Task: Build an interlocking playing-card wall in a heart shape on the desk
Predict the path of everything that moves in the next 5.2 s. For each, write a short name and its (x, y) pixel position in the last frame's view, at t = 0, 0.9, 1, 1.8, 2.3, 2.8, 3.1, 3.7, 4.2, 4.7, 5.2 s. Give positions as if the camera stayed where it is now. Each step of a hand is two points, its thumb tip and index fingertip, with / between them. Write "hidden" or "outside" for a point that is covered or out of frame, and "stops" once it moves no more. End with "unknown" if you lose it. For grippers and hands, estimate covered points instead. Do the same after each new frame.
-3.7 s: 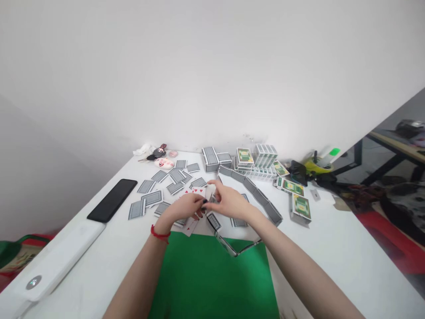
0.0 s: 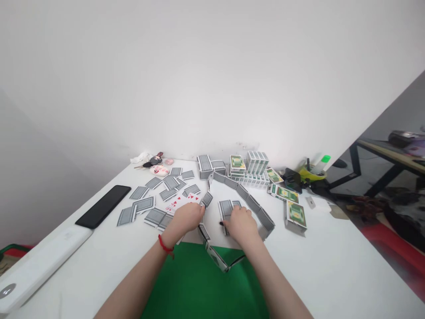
joined two-card panel: (227, 214) (226, 205) (223, 205) (225, 201) (228, 212) (225, 214) (227, 217) (229, 217) (227, 217) (227, 212) (226, 212)
left hand: (204, 206)/(198, 217) (205, 203)/(213, 197) (206, 205)/(214, 197) (212, 216)/(213, 193) (206, 206)/(210, 190) (207, 205)/(212, 191) (206, 205)/(213, 192) (209, 209)/(214, 191) (211, 213)/(214, 196) (215, 211)/(212, 197) (215, 211)/(211, 197)
right hand: (226, 220)/(236, 211) (225, 204)/(226, 203) (222, 206)/(224, 204) (225, 198)/(224, 196) (227, 208)/(228, 206) (227, 207)/(228, 210) (228, 210)/(229, 213) (230, 210)/(230, 213) (228, 211)/(228, 214) (228, 206)/(227, 210) (228, 205)/(227, 208)

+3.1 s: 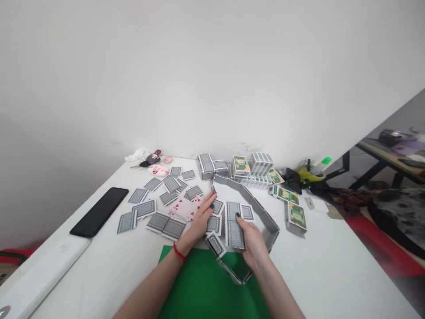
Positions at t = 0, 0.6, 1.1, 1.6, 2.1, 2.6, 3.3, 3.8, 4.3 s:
joined two-card panel: (235, 225) (236, 225) (235, 225) (234, 220) (233, 219) (231, 219) (233, 217) stops
left hand: (211, 210)/(217, 196) (214, 215)/(218, 196) (217, 219)/(219, 201) (220, 217)/(217, 201) (221, 217)/(216, 202) (220, 218)/(216, 201) (220, 220)/(221, 221) (218, 222)/(221, 219) (218, 220)/(221, 218)
right hand: (235, 216)/(235, 219) (237, 216)/(236, 219) (234, 217)/(234, 219) (234, 212)/(232, 215) (234, 211)/(232, 213) (231, 209)/(228, 214) (231, 219)/(232, 216) (233, 218)/(232, 212) (234, 218)/(232, 210)

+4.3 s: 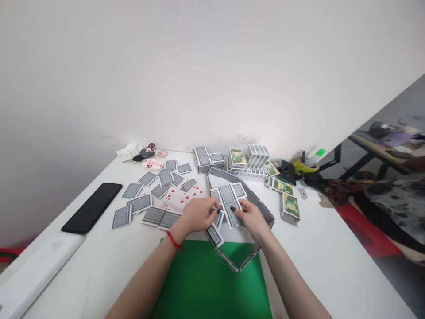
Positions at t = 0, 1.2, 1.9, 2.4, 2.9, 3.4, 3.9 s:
left hand: (215, 213)/(218, 210) (215, 226)/(218, 199) (219, 230)/(214, 195) (216, 228)/(213, 196) (214, 225)/(214, 193) (213, 225)/(216, 206) (215, 224)/(216, 207)

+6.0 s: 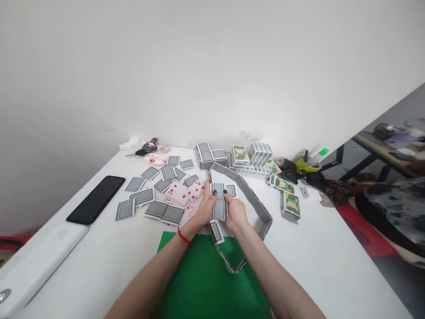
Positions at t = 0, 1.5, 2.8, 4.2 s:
joined two-card panel: (164, 213) (164, 213) (166, 215) (224, 208)
left hand: (216, 195)/(211, 180) (212, 196)/(207, 180) (169, 228)/(174, 206) (219, 202)/(218, 196)
right hand: (224, 194)/(223, 193) (219, 227)/(217, 223) (216, 237)/(214, 239) (230, 203)/(235, 191)

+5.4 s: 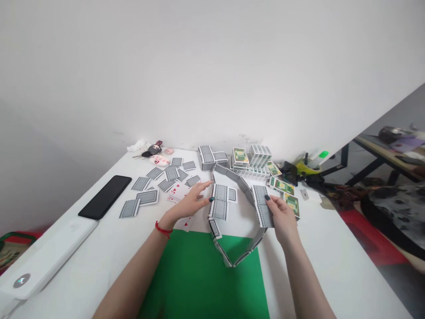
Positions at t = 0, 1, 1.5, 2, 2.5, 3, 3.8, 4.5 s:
joined two-card panel: (264, 206) (238, 233) (242, 231) (242, 239) (239, 237) (236, 237) stops
red hearts playing card: (178, 191) (178, 191) (178, 191) (178, 191) (178, 191) (178, 191) (180, 195) (199, 184)
left hand: (212, 198)/(214, 183) (214, 207)/(207, 202) (223, 227)/(220, 242) (221, 227)/(221, 241) (222, 226)/(219, 237) (224, 225)/(216, 233) (178, 201)/(175, 192) (193, 186)/(196, 186)
right hand: (266, 197)/(265, 198) (238, 222)/(239, 224) (237, 217)/(239, 220) (236, 224)/(234, 214) (233, 217)/(235, 217) (230, 218)/(229, 221) (232, 215)/(237, 223) (238, 206)/(239, 207)

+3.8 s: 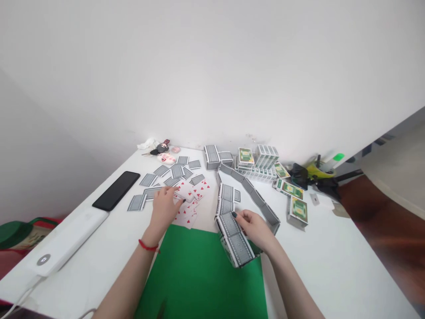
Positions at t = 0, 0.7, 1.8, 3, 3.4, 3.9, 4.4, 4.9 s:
interlocked playing-card wall: (246, 213) (246, 214) (246, 212) (228, 205) (230, 208) (226, 198) (226, 197) (221, 196)
joined two-card panel: (226, 200) (226, 200) (225, 200) (213, 212) (212, 216) (221, 209) (217, 202) (214, 202)
joined two-card panel: (235, 238) (235, 238) (236, 233) (236, 233) (236, 233) (236, 233) (254, 216) (244, 215)
red hearts playing card: (184, 192) (203, 183) (271, 202) (245, 183) (257, 196) (250, 180) (271, 189) (270, 204)
left hand: (181, 198)/(179, 189) (197, 184)/(200, 184) (229, 196)/(233, 185) (217, 218)/(222, 205) (211, 241)/(219, 207) (222, 220)/(218, 199) (264, 229)/(256, 208) (256, 224)/(252, 211)
right hand: (234, 215)/(239, 223) (240, 207)/(242, 208) (274, 203)/(273, 203) (251, 183)/(248, 184) (262, 198)/(259, 198) (255, 180)/(252, 181) (272, 198)/(271, 183) (274, 202)/(273, 197)

